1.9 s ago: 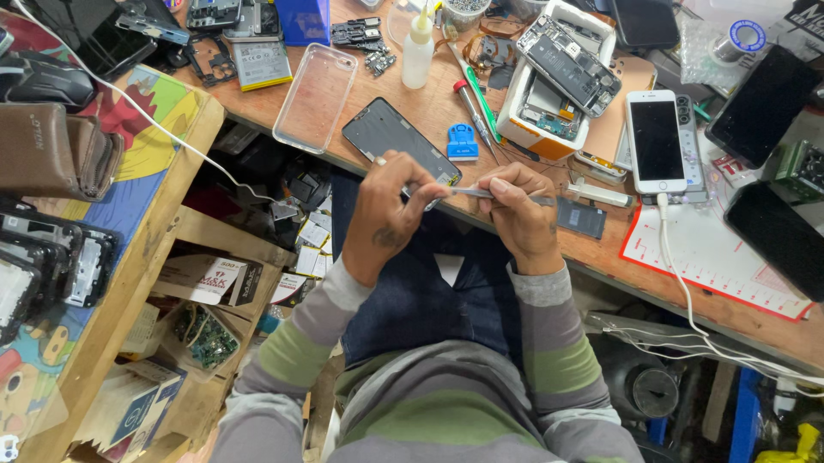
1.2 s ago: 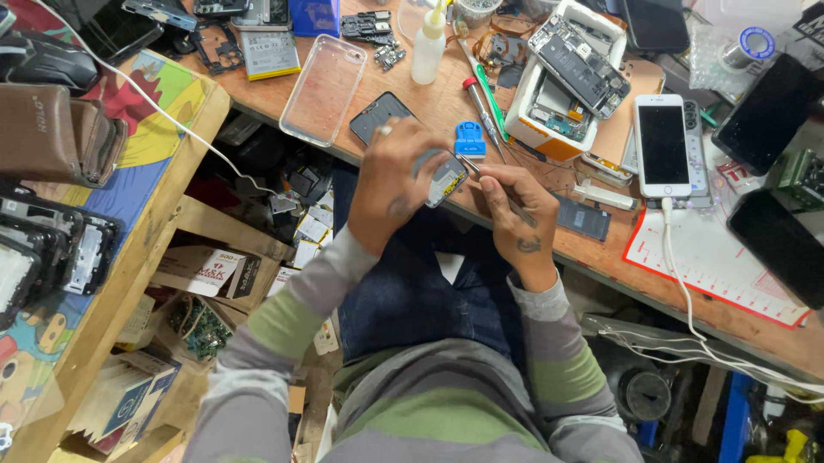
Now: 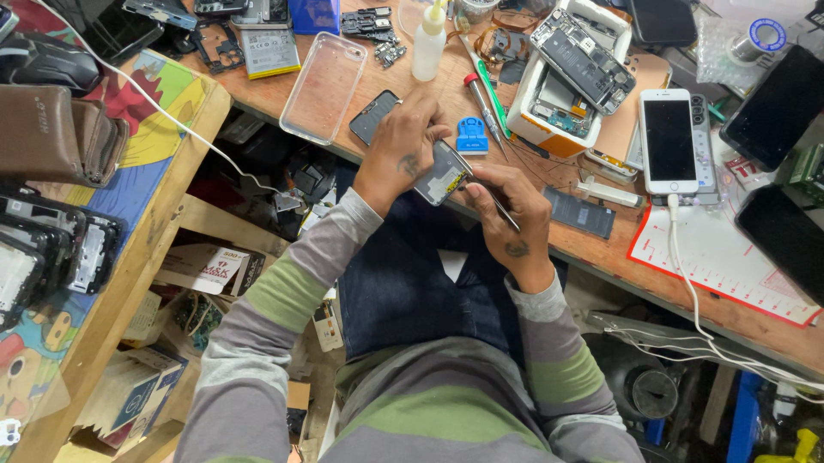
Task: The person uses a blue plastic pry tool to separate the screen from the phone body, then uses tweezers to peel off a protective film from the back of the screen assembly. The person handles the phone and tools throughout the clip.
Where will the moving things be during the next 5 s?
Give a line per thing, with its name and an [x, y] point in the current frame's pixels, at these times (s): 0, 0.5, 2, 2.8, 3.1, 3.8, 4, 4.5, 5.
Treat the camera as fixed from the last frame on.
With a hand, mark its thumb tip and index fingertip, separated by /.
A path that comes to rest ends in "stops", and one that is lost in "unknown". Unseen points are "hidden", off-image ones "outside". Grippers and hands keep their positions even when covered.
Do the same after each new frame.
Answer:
dark phone screen assembly: [412, 148] [424, 134] [420, 156] [429, 161] [425, 157] [425, 157] [425, 157] [428, 168] [428, 167]
metal tweezers: [483, 188] [490, 203] [475, 189] [501, 198] [509, 202] [518, 193] [512, 195] [487, 198] [485, 199]
left hand: [446, 126]/[435, 124] [439, 151]/[429, 127] [430, 172]/[438, 142] [441, 172]/[444, 138] [456, 175]/[463, 169] [438, 196]/[419, 194] [437, 163]/[439, 146] [445, 173]/[437, 137] [443, 172]/[437, 140]
right hand: [470, 183]/[477, 166] [476, 190]/[478, 176] [460, 174]/[463, 161] [492, 184]/[489, 175] [502, 188]/[493, 181] [525, 186]/[502, 176] [501, 188]/[495, 177] [479, 190]/[480, 177] [472, 189]/[473, 176]

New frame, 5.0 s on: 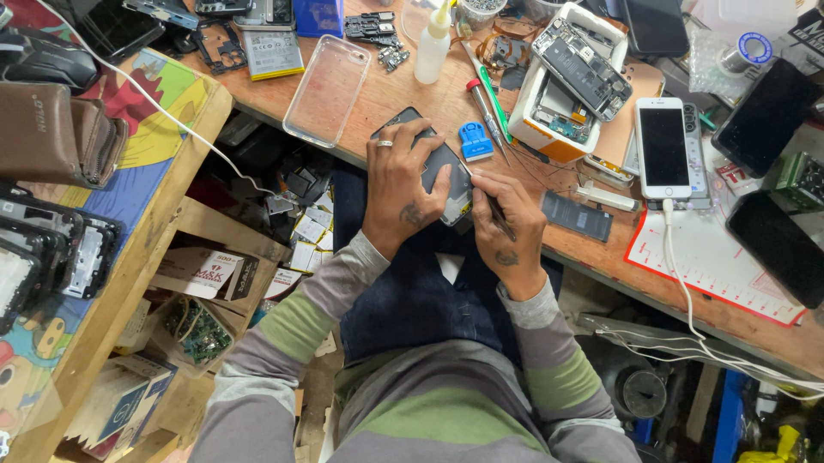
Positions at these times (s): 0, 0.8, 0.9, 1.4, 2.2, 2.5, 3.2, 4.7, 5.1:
metal tweezers: [488, 198] [484, 191] [486, 198] [475, 183] [481, 199] [504, 206] [478, 195] [494, 189] [496, 189]
left hand: [446, 171]/[440, 139] [448, 174]/[436, 126] [448, 173]/[436, 126] [447, 175]/[435, 125] [448, 174]/[435, 124] [449, 174]/[435, 124] [449, 174]/[435, 125] [458, 139]/[449, 137] [450, 133]/[440, 131]
right hand: [475, 188]/[476, 176] [470, 177]/[468, 165] [475, 185]/[473, 173] [459, 172]/[457, 156] [472, 185]/[466, 168] [494, 200]/[491, 184] [469, 187]/[463, 171] [483, 177]/[485, 162] [483, 176]/[485, 161]

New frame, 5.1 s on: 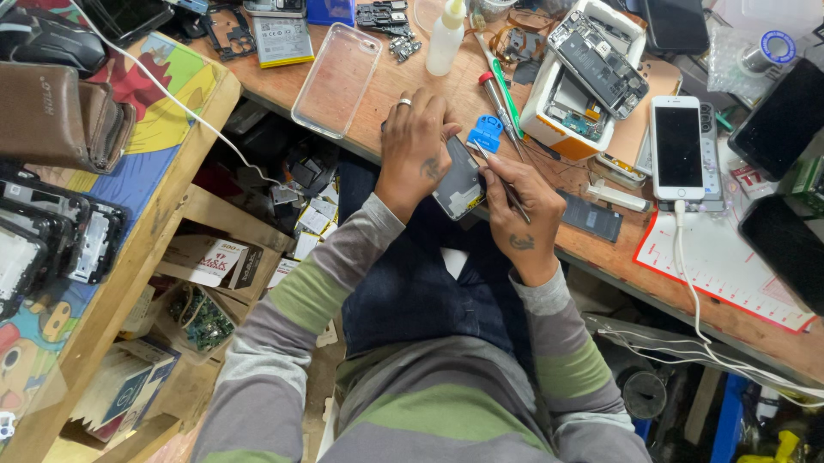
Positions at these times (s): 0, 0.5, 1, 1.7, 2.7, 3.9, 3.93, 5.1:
metal tweezers: [502, 184] [492, 193] [490, 187] [486, 181] [483, 170] [489, 194] [489, 194] [487, 183]
left hand: [457, 126]/[447, 124] [451, 121]/[437, 120] [444, 137]/[433, 130] stops
right hand: [489, 171]/[492, 155] [477, 178]/[477, 163] [476, 175]/[476, 161] [471, 167]/[469, 156] [467, 160]/[465, 143] [478, 186]/[473, 170] [477, 186]/[473, 170] [473, 171]/[469, 160]

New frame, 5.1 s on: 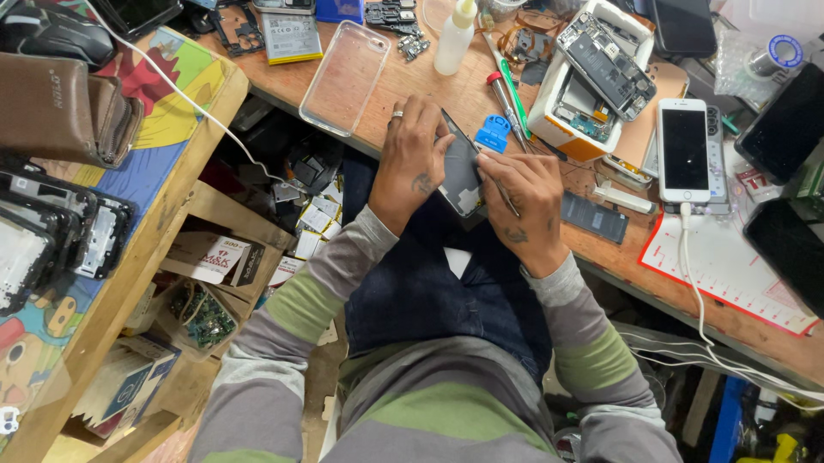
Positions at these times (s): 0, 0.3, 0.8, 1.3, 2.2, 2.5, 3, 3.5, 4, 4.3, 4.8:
metal tweezers: [497, 184] [498, 184] [505, 181] [514, 172] [507, 184] [504, 180] [489, 161] [488, 153] [488, 167] [481, 152] [484, 156]
left hand: [451, 138]/[441, 131] [451, 138]/[440, 129] [455, 145]/[462, 128] [434, 123]/[430, 122] [449, 144]/[444, 115] [450, 147]/[433, 92] stops
right hand: [483, 172]/[480, 161] [483, 172]/[480, 160] [486, 173]/[487, 157] [502, 170]/[502, 154] [490, 169]/[490, 155] [483, 163]/[482, 149] [469, 148]/[469, 136] [468, 144]/[468, 132] [469, 151]/[467, 136] [463, 141]/[461, 127] [464, 145]/[463, 133]

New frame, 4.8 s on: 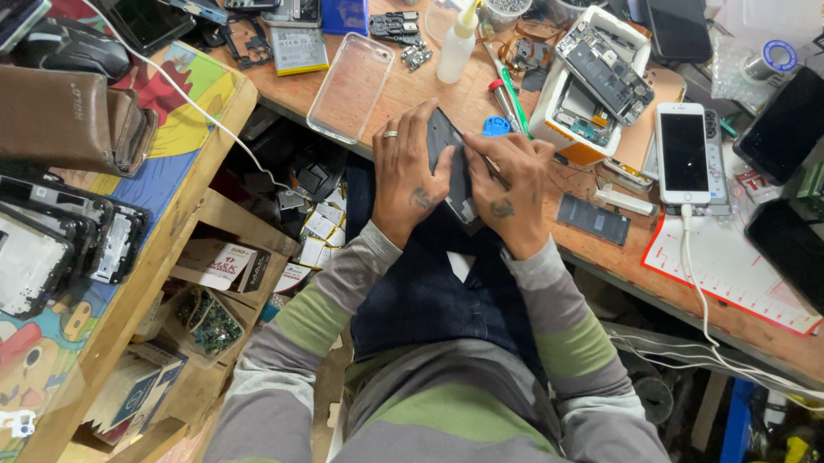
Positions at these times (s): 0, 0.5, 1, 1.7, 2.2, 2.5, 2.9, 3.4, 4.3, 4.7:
metal tweezers: [485, 161] [483, 153] [505, 180] [477, 130] [498, 161] [482, 137] [482, 128] [502, 160] stops
left hand: [451, 152]/[431, 98] [449, 152]/[434, 99] [451, 152]/[434, 98] [447, 155]/[431, 98] [448, 153]/[428, 96] [449, 153]/[431, 97] [451, 150]/[433, 95] [461, 129]/[450, 115] [453, 109]/[436, 99] [454, 111]/[435, 108]
right hand: [466, 150]/[465, 139] [464, 143]/[463, 132] [484, 167]/[484, 156] [460, 124]/[461, 108] [476, 148]/[477, 139] [469, 130]/[473, 121] [467, 124]/[469, 109] [488, 150]/[493, 135] [484, 153]/[489, 138] [483, 152]/[486, 139]

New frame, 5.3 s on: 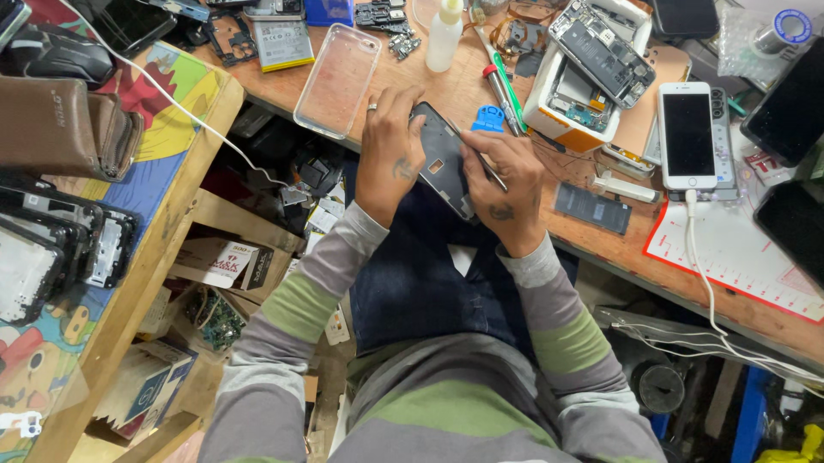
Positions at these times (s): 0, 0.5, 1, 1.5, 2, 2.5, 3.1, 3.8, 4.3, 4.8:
metal tweezers: [480, 158] [479, 160] [477, 156] [471, 140] [470, 127] [471, 140] [489, 162] [498, 167] [491, 167] [490, 166]
left hand: [419, 119]/[420, 88] [422, 123]/[423, 95] [423, 126]/[423, 91] [422, 124]/[423, 91] [423, 126]/[422, 89] [423, 126]/[427, 92] [424, 128]/[429, 90] [429, 120]/[442, 107] [444, 121]/[438, 117] [449, 113]/[435, 112]
right hand: [466, 148]/[468, 133] [460, 151]/[461, 135] [456, 143]/[456, 131] [450, 132]/[453, 117] [452, 125]/[454, 111] [455, 133]/[457, 120] [467, 149]/[469, 138] [478, 152]/[483, 140] stops

